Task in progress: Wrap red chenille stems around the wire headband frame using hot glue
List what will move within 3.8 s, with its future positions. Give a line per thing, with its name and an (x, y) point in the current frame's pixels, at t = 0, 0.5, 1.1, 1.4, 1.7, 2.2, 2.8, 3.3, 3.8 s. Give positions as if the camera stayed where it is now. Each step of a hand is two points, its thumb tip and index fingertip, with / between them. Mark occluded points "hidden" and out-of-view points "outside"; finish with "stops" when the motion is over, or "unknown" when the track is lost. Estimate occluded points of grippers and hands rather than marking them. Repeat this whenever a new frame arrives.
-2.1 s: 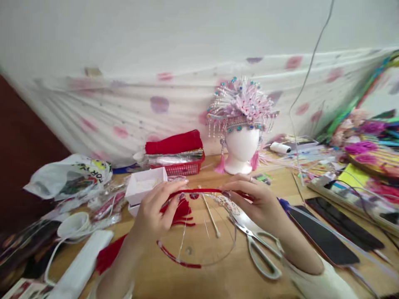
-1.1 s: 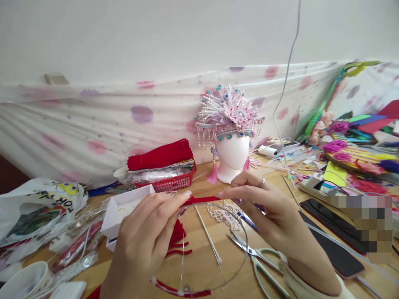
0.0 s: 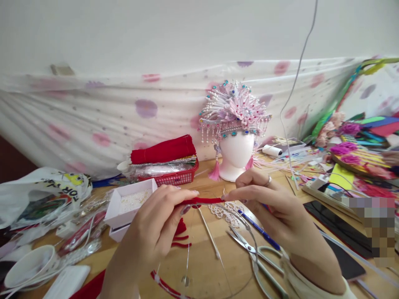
round wire headband frame with red chenille trim: (204, 249) (203, 239) (200, 241) (200, 243) (200, 243) (198, 237) (196, 239) (200, 241) (200, 239)
left hand: (179, 203)/(197, 197) (180, 207)/(196, 201) (181, 206)/(195, 203) (181, 206)/(194, 205) (182, 205)/(193, 204) (176, 204)/(185, 203) (167, 200)/(176, 198) (168, 198)/(173, 197) (168, 198)/(173, 198)
right hand: (242, 195)/(221, 202) (245, 199)/(224, 200) (242, 200)/(221, 204) (241, 200)/(220, 202) (240, 200)/(221, 201) (236, 201)/(223, 199) (227, 206)/(223, 203) (226, 208)/(222, 200) (227, 205)/(225, 198)

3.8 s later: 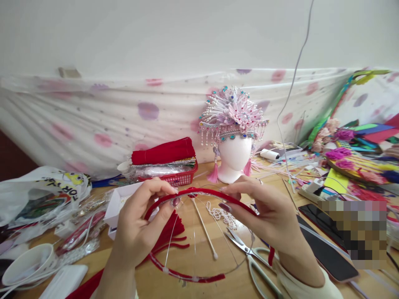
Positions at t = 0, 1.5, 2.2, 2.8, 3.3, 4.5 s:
round wire headband frame with red chenille trim: (199, 234) (199, 241) (200, 233) (199, 241) (201, 241) (204, 249)
left hand: (169, 196)/(174, 195) (182, 209)/(190, 203) (182, 212)/(190, 207) (184, 216)/(191, 211) (183, 217)/(196, 209) (189, 219)/(196, 207)
right hand: (225, 203)/(222, 196) (221, 207)/(218, 206) (220, 206)/(218, 202) (222, 210)/(216, 211) stops

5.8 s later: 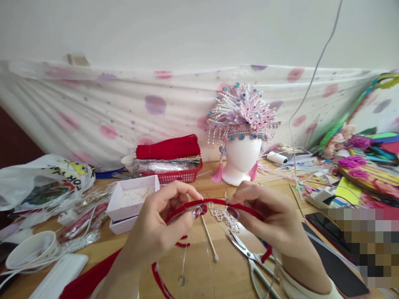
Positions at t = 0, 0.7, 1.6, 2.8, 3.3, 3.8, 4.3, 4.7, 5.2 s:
round wire headband frame with red chenille trim: (212, 256) (212, 255) (213, 254) (216, 240) (217, 236) (218, 234) (221, 232) (218, 202) (225, 202)
left hand: (194, 207)/(197, 204) (194, 216)/(203, 205) (194, 217)/(203, 206) (194, 195)/(195, 184) (188, 189)/(193, 187) (184, 191)/(199, 189) (177, 185)/(181, 189) (135, 170)/(146, 173) (150, 183)/(131, 195)
right hand: (233, 208)/(230, 210) (232, 210)/(227, 211) (232, 208)/(227, 208) (234, 200)/(232, 199) (236, 198)/(234, 198) (233, 199)/(233, 196) (239, 198)/(238, 196) (239, 180)/(235, 181) (239, 177)/(234, 178)

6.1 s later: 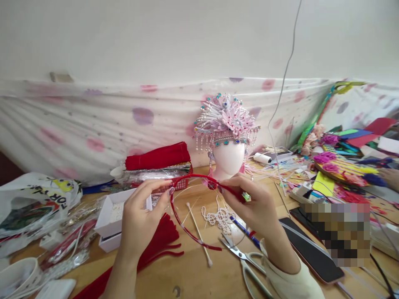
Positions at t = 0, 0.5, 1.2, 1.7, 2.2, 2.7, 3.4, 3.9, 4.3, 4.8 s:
round wire headband frame with red chenille trim: (207, 213) (195, 231) (194, 237) (195, 246) outside outside (157, 275) (168, 285) (169, 284) (170, 282)
wooden stick with a white glue tip: (199, 233) (199, 233) (199, 233) (199, 233) (199, 233) (194, 228) (242, 190) (220, 204) (219, 200) (220, 205)
left hand: (165, 189)/(169, 184) (177, 199)/(182, 191) (176, 202)/(178, 193) (177, 205)/(181, 189) (140, 243)/(149, 227) (124, 248)/(143, 227) (157, 214)/(174, 206) (177, 221)/(190, 220) unknown
right hand: (223, 188)/(219, 189) (220, 198)/(216, 195) (218, 201)/(217, 199) (214, 199)/(214, 198) (207, 200)/(206, 208) (188, 228)/(190, 219) (249, 201)/(245, 190) (224, 185)/(217, 204) (217, 196)/(218, 205) (216, 204)/(219, 210)

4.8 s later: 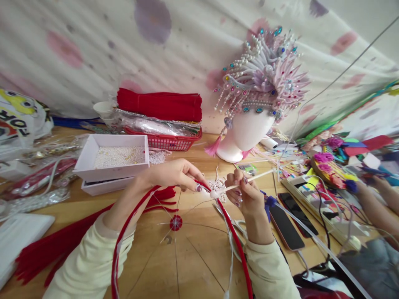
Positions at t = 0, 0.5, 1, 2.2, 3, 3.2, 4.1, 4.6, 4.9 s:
round wire headband frame with red chenille trim: (176, 248) (174, 248) (173, 248) (173, 242) (194, 197) (199, 199) (205, 202) (185, 202) (183, 208)
wooden stick with a white glue tip: (244, 182) (243, 184) (244, 186) (241, 184) (216, 188) (211, 189) (202, 209) (246, 195) (213, 192)
left hand: (199, 195)/(210, 195) (198, 193)/(207, 193) (197, 193)/(206, 192) (196, 188)/(202, 189) (185, 159)/(193, 148) (188, 165)/(200, 153) (186, 168)/(201, 155) (167, 162)/(174, 144) (181, 164)/(185, 161)

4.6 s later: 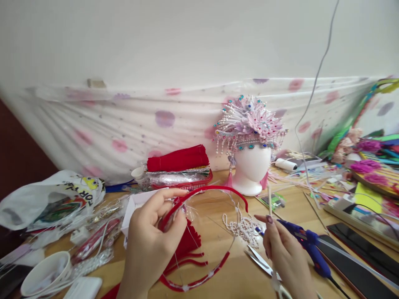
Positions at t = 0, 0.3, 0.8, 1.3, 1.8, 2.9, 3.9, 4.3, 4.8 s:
round wire headband frame with red chenille trim: (198, 238) (196, 241) (196, 216) (212, 257) (217, 285) (194, 274) outside outside (229, 261)
wooden stick with a white glue tip: (272, 233) (239, 234) stops
left hand: (182, 208)/(185, 195) (190, 209)/(193, 206) (196, 219)/(204, 216) outside outside outside (194, 280)/(192, 281) (213, 267)/(217, 251) (222, 235)/(226, 227)
right hand: (264, 217)/(253, 222) (257, 227)/(253, 225) (300, 261)/(293, 238) (260, 257)/(250, 278) (255, 284)/(250, 287) (232, 254)/(232, 273) outside/(270, 298) (273, 276)/(260, 271) (268, 241)/(250, 227)

